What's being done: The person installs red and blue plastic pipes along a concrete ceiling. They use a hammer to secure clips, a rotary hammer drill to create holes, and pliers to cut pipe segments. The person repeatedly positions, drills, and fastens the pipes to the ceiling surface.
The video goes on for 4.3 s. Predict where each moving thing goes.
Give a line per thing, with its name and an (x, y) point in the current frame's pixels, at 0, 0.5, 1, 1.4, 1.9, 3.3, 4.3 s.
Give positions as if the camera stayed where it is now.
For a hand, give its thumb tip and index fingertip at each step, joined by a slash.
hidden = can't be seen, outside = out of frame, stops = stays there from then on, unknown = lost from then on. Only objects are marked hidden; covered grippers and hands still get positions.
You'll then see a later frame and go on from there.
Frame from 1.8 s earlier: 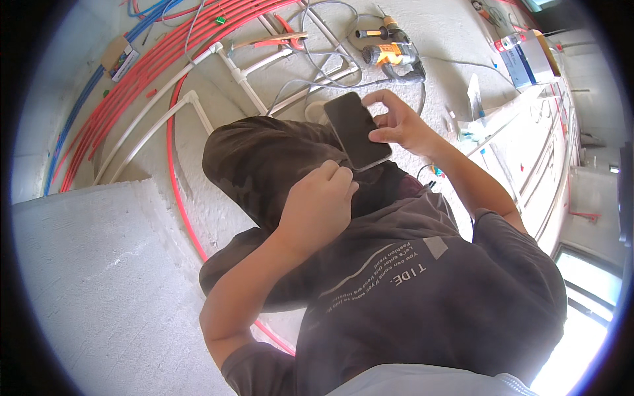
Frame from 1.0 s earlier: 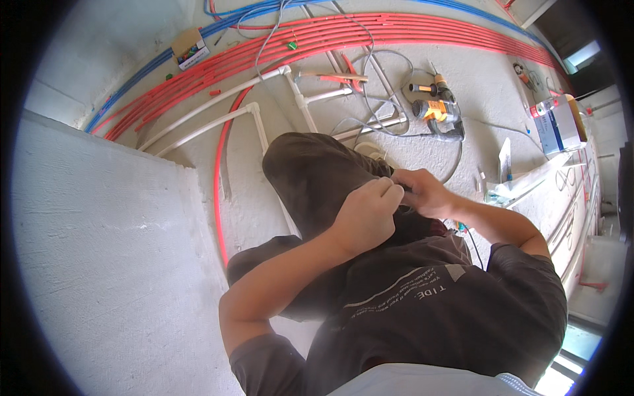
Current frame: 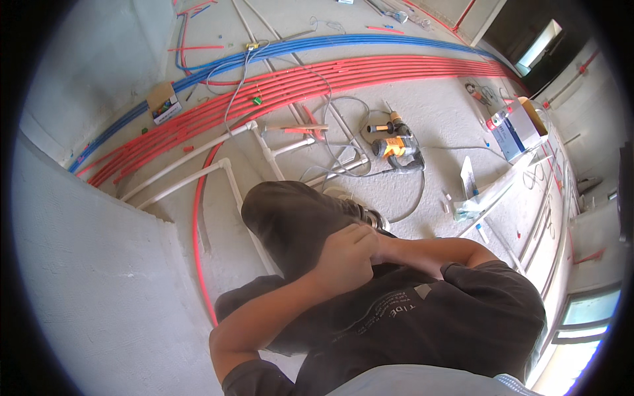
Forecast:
block of green wall plugs: (258, 100) (258, 100) (258, 100) (258, 100) (255, 102) (257, 179) (258, 175)
wooden-handled hammer: (296, 128) (296, 128) (296, 128) (296, 128) (296, 128) (296, 128) (282, 124)
left hand: (371, 254)/(374, 251) (369, 264)/(370, 264) (369, 272)/(374, 265) (313, 190)/(314, 177) (262, 208)/(257, 212) (255, 188)/(254, 188) (224, 309)/(222, 312)
right hand: (343, 245)/(337, 241) (366, 260)/(354, 255) (401, 254)/(393, 255) (353, 151)/(352, 154) (252, 105)/(255, 99) (262, 187)/(255, 178) (289, 130)/(286, 121)

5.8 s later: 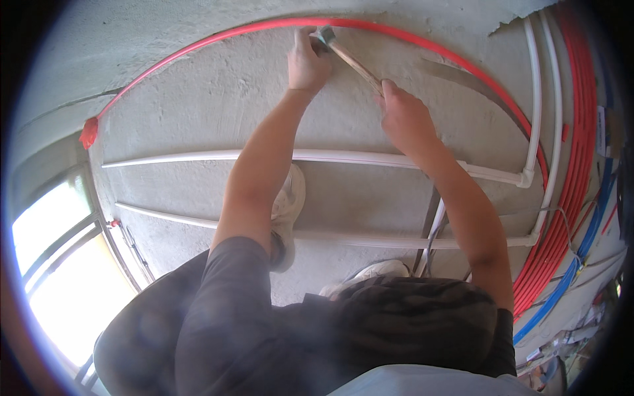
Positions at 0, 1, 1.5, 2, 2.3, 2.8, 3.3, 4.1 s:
wooden-handled hammer: (355, 65) (359, 62) (498, 243) (528, 215) (528, 215) (528, 215) (502, 206) (358, 144)
long curved red pipe: (322, 22) (322, 22) (322, 22) (322, 22) (322, 22) (322, 22) (322, 22) (330, 37)
small metal wire clip: hidden hidden hidden (581, 189) (590, 193) (516, 178) (275, 22) hidden
left hand: (323, 50)/(315, 35) (277, 28)/(272, 24) (520, 130)/(533, 120) (519, 137)/(531, 123) (519, 141)/(532, 125) (518, 182)/(521, 173) (273, 30)/(292, 17) (294, 33)/(303, 20)
right hand: (380, 97)/(389, 94) (389, 107)/(390, 102) (536, 227)/(542, 224) (579, 187)/(580, 191) (592, 190)/(591, 195) (515, 182)/(522, 176) (510, 215)/(515, 204) (372, 117)/(374, 92)

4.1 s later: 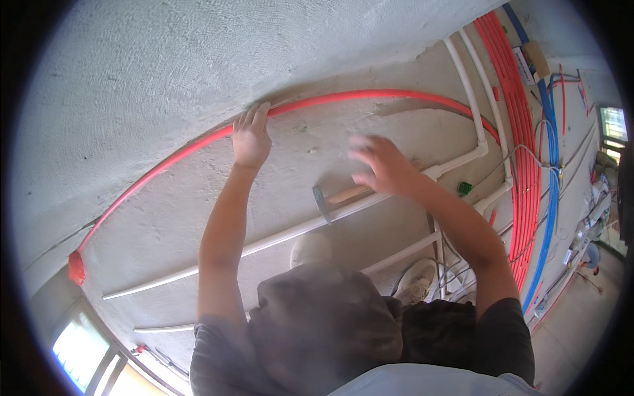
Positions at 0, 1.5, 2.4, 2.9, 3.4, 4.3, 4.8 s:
wooden-handled hammer: (352, 193) (352, 193) (352, 193) (364, 188) (338, 139) (369, 161) (355, 148)
long curved red pipe: (282, 108) (307, 135) (306, 135) (306, 131) (307, 130) (303, 134) (313, 131)
left hand: (263, 121)/(267, 106) (300, 140)/(298, 128) (308, 140)/(295, 120) (309, 137)/(294, 114) (310, 135)/(283, 105) (262, 156)/(253, 151) (268, 159)/(261, 159)
right hand: (360, 170)/(354, 150) (323, 137)/(318, 127) (354, 180)/(346, 166) (382, 194)/(380, 181) (349, 174)/(354, 163) (379, 184)/(382, 174) (360, 176)/(366, 169)

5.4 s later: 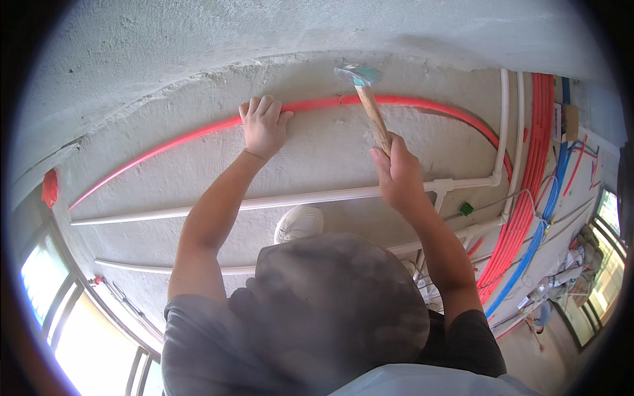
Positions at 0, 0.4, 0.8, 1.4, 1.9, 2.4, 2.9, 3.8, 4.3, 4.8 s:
wooden-handled hammer: (373, 113) (375, 137) (384, 115) (372, 97) (357, 109) (392, 143) (431, 279) (438, 240) (438, 249) (366, 293)
long curved red pipe: (332, 102) (327, 102) (330, 101) (333, 102) (365, 100) (330, 93) (319, 89) (413, 153) (413, 153) (394, 65)
left hand: (290, 113)/(281, 109) (291, 113)/(281, 111) (292, 113)/(282, 111) (292, 113)/(281, 112) (287, 113)/(279, 110) (283, 105)/(270, 102) (278, 103)/(269, 98) (434, 304)/(433, 296) (447, 261)/(449, 245) (424, 98)/(435, 74)
right hand: (372, 152)/(380, 140) (374, 164)/(381, 154) (377, 156)/(385, 148) (377, 137)/(388, 133) (364, 150)/(376, 147) (405, 186)/(412, 182) (427, 301)/(434, 300) (439, 263)/(436, 259) (434, 273)/(434, 272) (361, 316)/(362, 317)

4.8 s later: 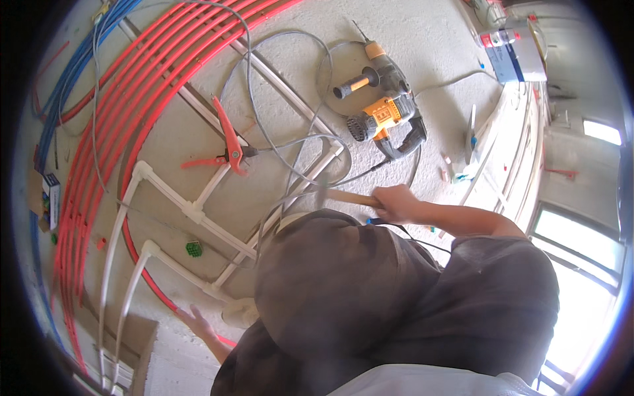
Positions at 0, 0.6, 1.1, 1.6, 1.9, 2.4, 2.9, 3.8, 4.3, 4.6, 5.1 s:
orange and gray rotary hammer drill: (392, 107) (389, 93) (392, 45) (319, 49) (140, 149) (112, 235) (119, 231) (109, 229) (115, 234) (105, 242) (110, 245)
long curved red pipe: (203, 330) (245, 352) stops
left hand: (191, 305)/(175, 308) (258, 292)/(249, 281) (280, 302)/(268, 289) (215, 277)/(202, 260) (162, 315)/(143, 286) (147, 323)/(142, 316) (150, 314)/(147, 308) stops
right hand: (378, 213)/(380, 203) (415, 117)/(402, 121) (422, 81)/(420, 70) (339, 237)/(313, 146) outside/(98, 362) (140, 391)/(121, 372) (140, 385)/(124, 368) (131, 381)/(114, 359) (134, 379)/(121, 361) (139, 389)/(133, 380) (139, 386)/(135, 379)

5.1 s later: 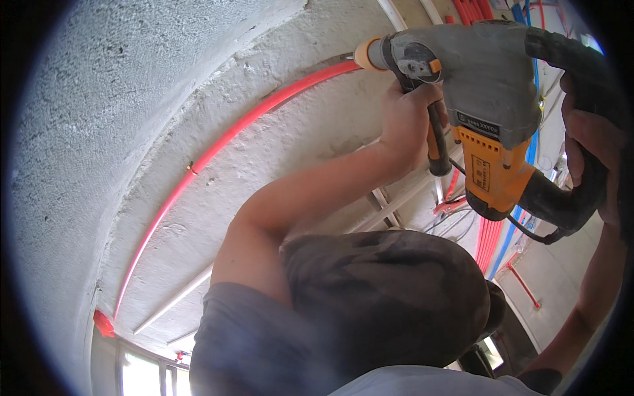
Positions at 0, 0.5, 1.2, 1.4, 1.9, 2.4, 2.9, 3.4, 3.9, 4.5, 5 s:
block of green wall plugs: (412, 159) (412, 159) (412, 159) (412, 159) (412, 159) (412, 159) (412, 159) (412, 159) (412, 158) (466, 191) (430, 169)
orange and gray rotary hammer drill: (491, 104) (495, 108) (483, 113) (475, 110) (478, 131) (470, 136) (509, 159) (535, 279) (447, 276) (452, 268) (452, 268)
left hand: (437, 86)/(436, 86) (435, 84)/(434, 81) (419, 80)/(414, 70) (410, 74)/(409, 70) (408, 68)/(407, 55) (391, 72)/(403, 66) (416, 90)/(424, 82) (405, 159)/(410, 138) (398, 157)/(410, 144) (452, 187)/(461, 175) (420, 170)/(423, 152)
right hand: (576, 128)/(562, 96) (564, 108)/(549, 81) (546, 118)/(538, 96) (537, 119)/(529, 97) (540, 128)/(534, 105) (502, 142)/(498, 124) (560, 159)/(541, 138) (530, 306)/(539, 290) (442, 303)/(444, 295) (454, 256)/(452, 252) (427, 166)/(417, 160)

